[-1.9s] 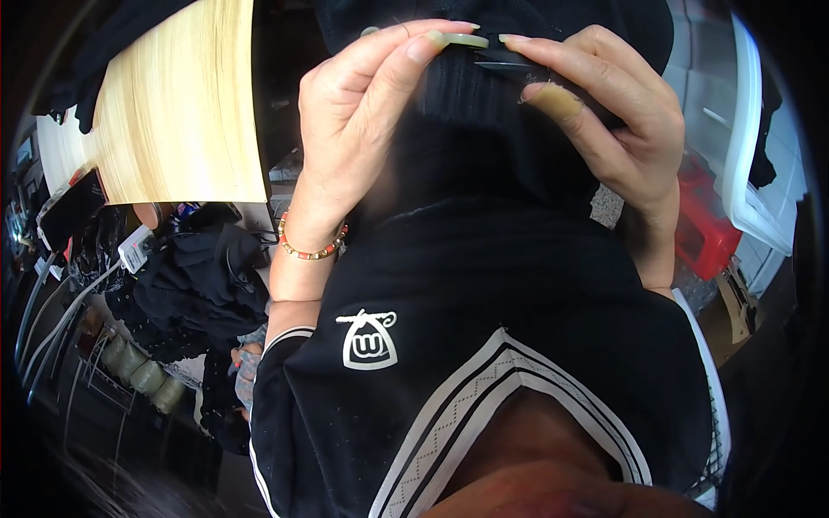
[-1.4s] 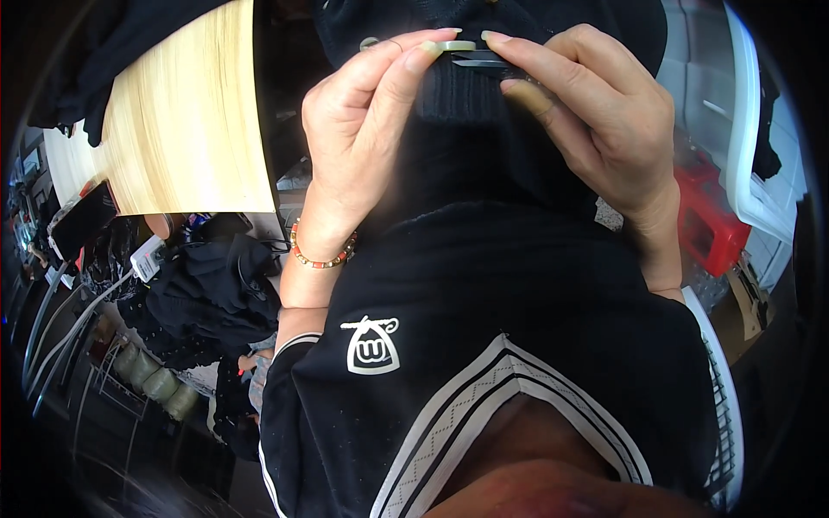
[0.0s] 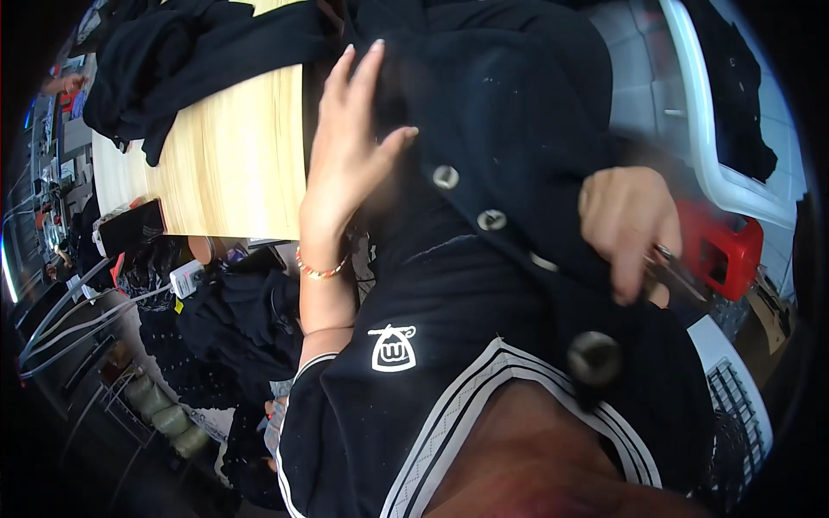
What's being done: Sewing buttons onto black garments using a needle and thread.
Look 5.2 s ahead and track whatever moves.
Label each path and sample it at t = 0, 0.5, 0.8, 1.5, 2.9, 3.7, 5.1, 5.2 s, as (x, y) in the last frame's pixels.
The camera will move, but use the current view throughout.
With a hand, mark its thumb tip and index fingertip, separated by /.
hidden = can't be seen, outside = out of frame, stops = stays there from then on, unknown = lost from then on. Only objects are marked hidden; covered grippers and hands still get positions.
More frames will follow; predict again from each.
black thread snips: (674, 272) (642, 140) (663, 143) (675, 186) (379, 179) (643, 196) (484, 70) (468, 68)
black buttoned cardigan: (512, 175) (480, 141) hidden (210, 24) (139, 23) (139, 23) hidden hidden
black buttoned cardigan: hidden outside outside outside (523, 81) (529, 159) (450, 149) (449, 151)
left hand: (403, 130)/(380, 51) (377, 86)/(400, 64) unknown
right hand: (673, 311)/(622, 305) (605, 146)/(581, 102) (621, 145)/(590, 102) (651, 175)/(644, 151) (367, 244)/(338, 188) (595, 198)/(573, 148) (451, 103)/(429, 59) (429, 97)/(415, 62)

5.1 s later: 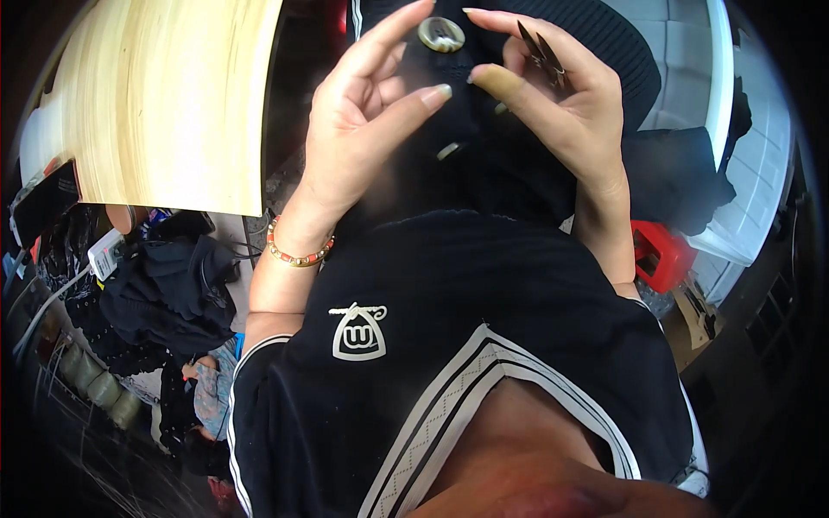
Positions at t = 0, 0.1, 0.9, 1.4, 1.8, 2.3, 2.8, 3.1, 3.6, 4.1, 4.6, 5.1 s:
black thread snips: (547, 60) (531, 50) (526, 66) (547, 41) (503, 57) (507, 53) (507, 52) (553, 66) (524, 71) (507, 109) (469, 148) (503, 74)
black buttoned cardigan: (486, 142) (483, 143) (483, 118) (480, 121) (489, 127) (490, 126) (482, 130) (481, 135) (483, 137) (477, 132) (480, 101) (483, 131)
left hand: (421, 94)/(401, 20) (424, 93)/(413, 29) (427, 68)/(426, 19) (434, 68)/(427, 25) (450, 71)/(439, 26) (452, 77)/(441, 26) (445, 64)/(435, 18) (386, 58)/(362, 20) (438, 85)/(440, 39) (421, 73)/(417, 17) (424, 67)/(431, 43) (415, 67)/(430, 48)
right hand: (488, 80)/(481, 19) (465, 64)/(461, 15) (482, 52)/(484, 33) (532, 59)/(559, 2) (506, 76)/(515, 36) (509, 68)/(521, 30) (509, 65)/(521, 34) (521, 67)/(529, 31) (516, 89)/(515, 52) (507, 133)/(491, 93) (481, 174)/(457, 130) (507, 101)/(490, 50)

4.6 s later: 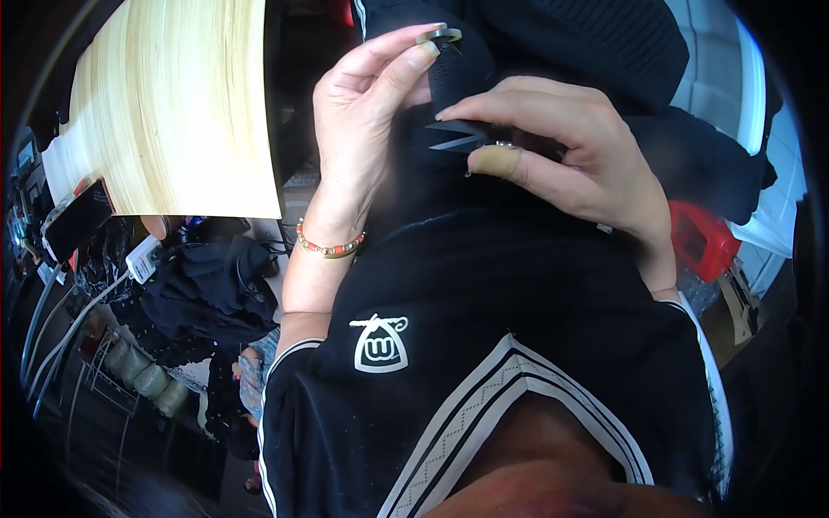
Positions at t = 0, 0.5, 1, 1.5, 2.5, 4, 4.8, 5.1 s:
black thread snips: (474, 136) (502, 50) (497, 51) (494, 53) (569, 135) (505, 128) (475, 55) (472, 58)
black buttoned cardigan: (469, 84) (472, 119) (480, 116) (484, 117) (475, 97) (422, 141) (444, 133) (445, 139)
left hand: (417, 54)/(423, 28) (404, 57)/(419, 34) (410, 56)/(428, 34) (416, 56)/(436, 32) outside (358, 60)/(387, 44) (382, 65)/(400, 46) (385, 68)/(404, 49)
right hand: (490, 164)/(458, 118) (512, 80)/(480, 25) (505, 76)/(478, 24) (502, 78)/(478, 26) (574, 126)/(577, 95) (510, 168)/(477, 100) (490, 88)/(455, 37) (489, 83)/(459, 35)

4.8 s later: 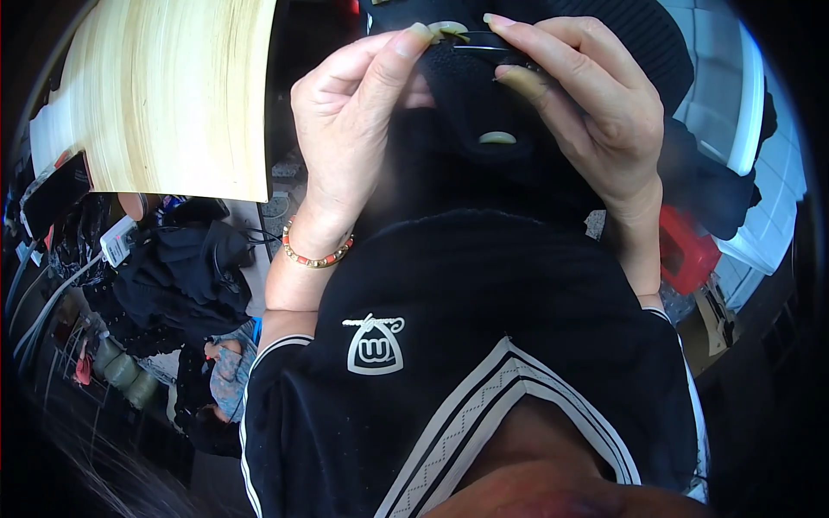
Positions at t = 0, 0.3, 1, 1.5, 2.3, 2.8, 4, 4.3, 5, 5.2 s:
black thread snips: (500, 49) (497, 51) (507, 67) (505, 57) (495, 53) (517, 52) (560, 208) (545, 62) (514, 73) (511, 64)
left hand: (405, 45)/(423, 31) (409, 49)/(427, 33) (411, 45)/(429, 30) (413, 48)/(431, 33) (418, 47)/(439, 39) (379, 30)/(405, 19) (371, 56)/outside (395, 70)/(389, 8) (412, 69)/(402, 3) (418, 71)/(407, 3)
right hand: (508, 84)/(486, 28) (507, 79)/(491, 26) (501, 85)/(496, 21) (508, 85)/(493, 27) (509, 69)/(497, 26) (519, 81)/(506, 33) (560, 227)/(538, 163) (540, 102)/(527, 35) (536, 111)/(504, 45) (527, 102)/(501, 40)

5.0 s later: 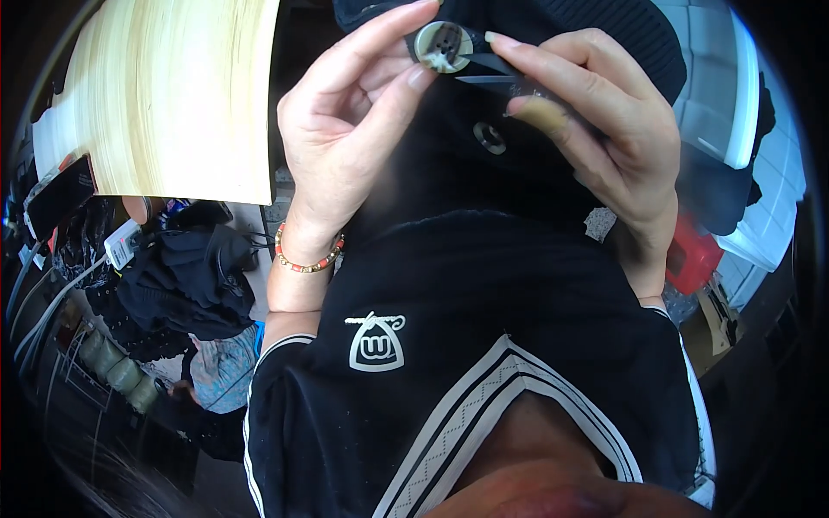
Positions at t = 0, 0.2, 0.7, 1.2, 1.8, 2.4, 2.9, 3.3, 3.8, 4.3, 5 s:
black thread snips: (508, 75) (504, 66) (493, 58) (520, 57) (502, 54) (491, 57) (536, 39) (533, 82) (525, 135) (526, 68) (509, 79)
black buttoned cardigan: (477, 127) (482, 127) (481, 129) (474, 126) (476, 124) (478, 124) (486, 126) (522, 155) (471, 116) (473, 130) (481, 139)
left hand: (409, 74)/(399, 9) (415, 76)/(404, 10) (425, 81)/(410, 13) (420, 60)/(422, 29) (411, 52)/(423, 37) (419, 57)/(431, 41) (411, 51)/(378, 3) (466, 118)/(481, 91) (421, 84)/(405, 2) (409, 67)/(419, 22) (397, 82)/(400, 32)
right hand: (530, 112)/(497, 48) (521, 103)/(494, 43) (507, 89)/(482, 34) (517, 82)/(509, 18) (517, 84)/(497, 36) (504, 86)/(484, 39) (524, 56)/(519, 10) (543, 64)/(546, 8) (516, 171)/(498, 98) (524, 95)/(505, 38) (515, 106)/(503, 41)

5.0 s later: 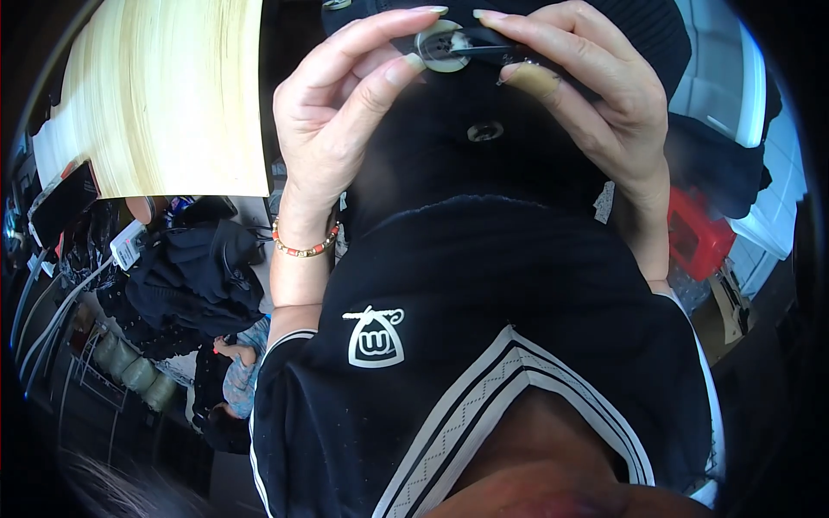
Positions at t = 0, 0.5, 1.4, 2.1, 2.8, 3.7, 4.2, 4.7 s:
black thread snips: (500, 51) (492, 57) (504, 42) (490, 35) (499, 41) (507, 38) (503, 36) (520, 38)
black buttoned cardigan: (477, 117) (479, 116) (474, 109) (474, 104) (485, 109) (490, 104) stops
left hand: (385, 62)/(385, 12) (418, 69)/(428, 16) (391, 50)/(403, 17) (390, 37)/(421, 15) (395, 32)/(429, 14) (409, 36)/(436, 13) (423, 37)/(446, 19) (406, 36)/(435, 18)
right hand: (509, 79)/(491, 11) (505, 84)/(484, 21) (517, 66)/(500, 16) (510, 64)/(480, 14) (512, 70)/(486, 19) (517, 63)/(500, 19) (517, 61)/(492, 13) (525, 64)/(508, 10)

